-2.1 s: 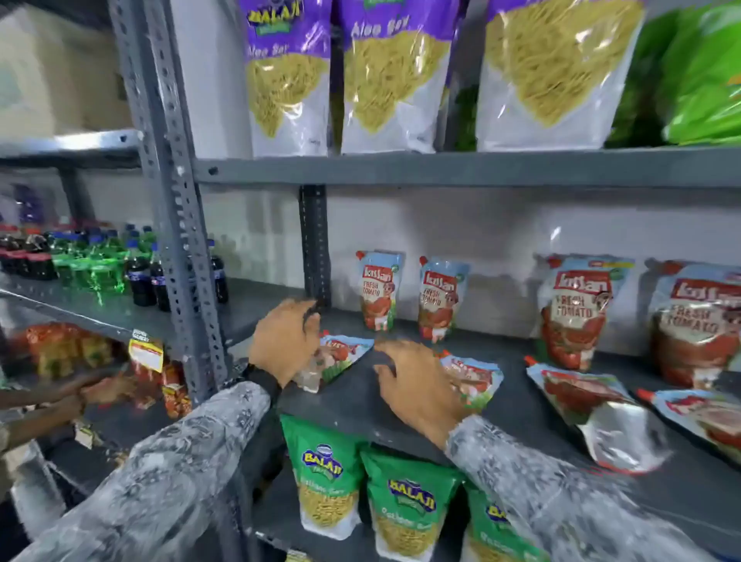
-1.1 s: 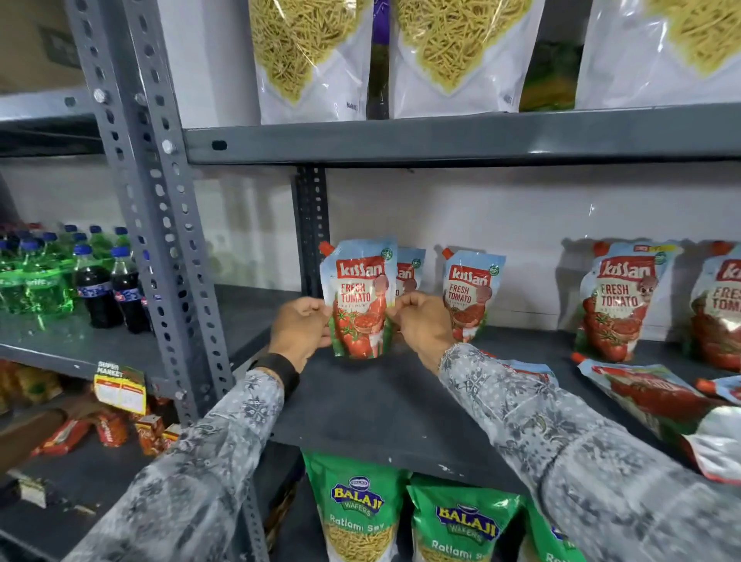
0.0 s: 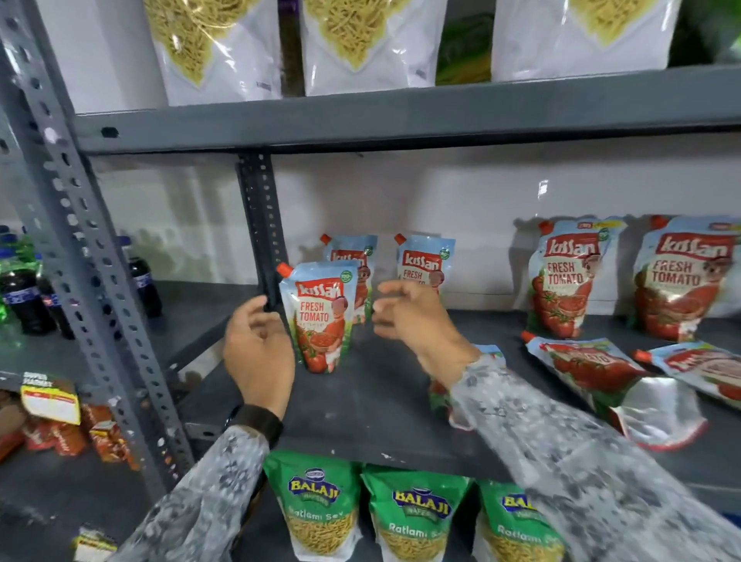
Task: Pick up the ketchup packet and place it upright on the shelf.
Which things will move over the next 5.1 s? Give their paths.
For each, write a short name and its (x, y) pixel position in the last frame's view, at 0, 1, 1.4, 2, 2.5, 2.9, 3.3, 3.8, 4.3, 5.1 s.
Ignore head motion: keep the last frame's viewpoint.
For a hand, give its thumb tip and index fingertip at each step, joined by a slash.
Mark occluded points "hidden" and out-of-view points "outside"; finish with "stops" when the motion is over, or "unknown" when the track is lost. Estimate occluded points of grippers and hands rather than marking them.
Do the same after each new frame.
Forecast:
small Kissan ketchup pouch: (461, 392) (447, 285) (421, 314) (412, 317) stops
large Kissan ketchup pouch: (611, 390) (611, 390) (611, 390) (611, 390) (602, 387) (601, 376) (585, 293) (570, 316) (576, 314) (576, 314)
large Kissan ketchup pouch: (700, 371) (700, 371) (700, 371) (700, 371) (700, 371) (700, 371) (700, 371) (700, 371) (700, 371) outside
left hand: (267, 322)/(264, 301) (404, 295)/(412, 291) (384, 325)/(393, 319) (397, 318)/(397, 313) (583, 375)/(583, 389) (565, 382)/(568, 376) (536, 312)/(544, 308) (527, 334)/(523, 329) (724, 402)/(715, 389) (726, 404)/(729, 399)
right hand: (379, 311)/(376, 297) (483, 297)/(480, 297) (453, 324)/(452, 327) (488, 300)/(488, 282) (658, 375)/(651, 384) (657, 367)/(667, 379) (641, 310)/(643, 313) (624, 328)/(615, 334) outside outside

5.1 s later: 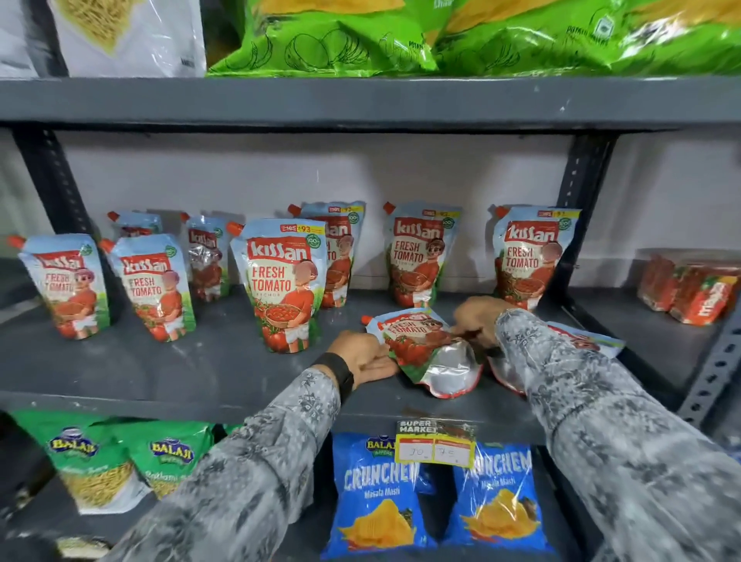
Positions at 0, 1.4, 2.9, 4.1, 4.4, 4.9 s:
large Kissan ketchup pouch: (424, 350) (423, 282) stops
large Kissan ketchup pouch: (573, 345) (573, 345) (548, 295) (557, 300) (571, 296) (571, 300)
left hand: (382, 353)/(390, 349) (419, 283)/(421, 272) (514, 292)/(532, 290) (525, 291)/(548, 300) (470, 296)/(484, 294) (378, 276)/(401, 279)
right hand: (448, 322)/(460, 335) (546, 265)/(542, 242) (596, 290)/(587, 273) (616, 295)/(574, 296) (628, 297)/(623, 290) (452, 286)/(438, 293)

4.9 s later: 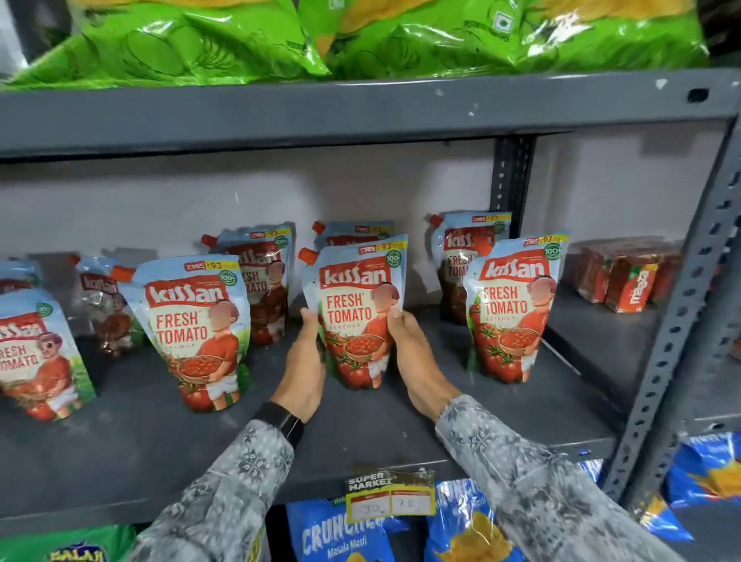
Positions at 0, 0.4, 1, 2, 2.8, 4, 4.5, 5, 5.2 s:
small Kissan ketchup pouch: (37, 355) (37, 355) (37, 355) (37, 355) (37, 355) (29, 355) (17, 361) stops
large Kissan ketchup pouch: (195, 331) (195, 331) (195, 331) (197, 330) (223, 339) (229, 336) stops
large Kissan ketchup pouch: (358, 312) (372, 317) (372, 321) (392, 324) stops
left hand: (309, 308)/(337, 307) (331, 314)/(361, 315) (319, 322)/(349, 323) (151, 332)/(188, 325) (156, 330)/(215, 319) outside/(2, 348) outside outside outside
right hand: (393, 308)/(380, 316) (406, 314)/(388, 317) (414, 322)/(401, 321) (208, 315)/(221, 327) (270, 327)/(256, 327) (38, 368)/(69, 345) (54, 373)/(53, 351) (57, 374)/(67, 365) outside

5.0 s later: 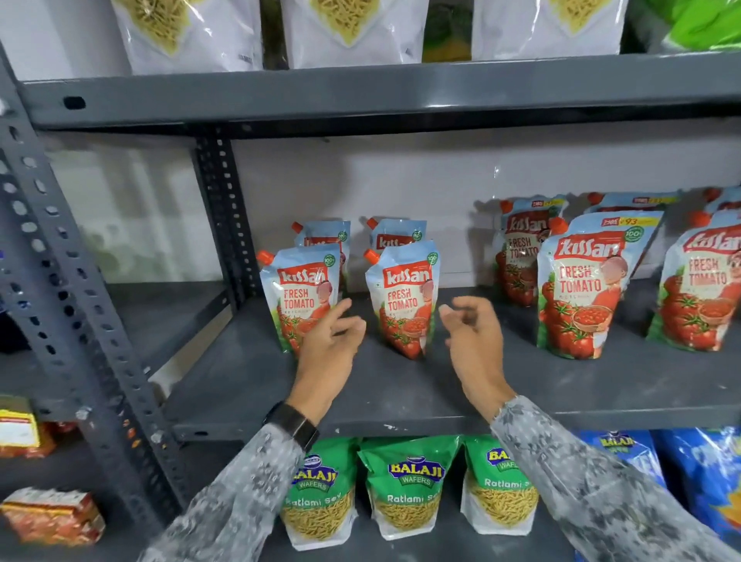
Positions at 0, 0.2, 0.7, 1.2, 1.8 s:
left hand: (361, 324)/(353, 299) (267, 328)/(268, 311) (282, 323)/(286, 304) (285, 324)/(291, 302) (296, 332)/(284, 303)
right hand: (446, 309)/(450, 303) (355, 341)/(352, 335) (320, 324)/(325, 303) (325, 325)/(329, 301) (322, 334)/(345, 300)

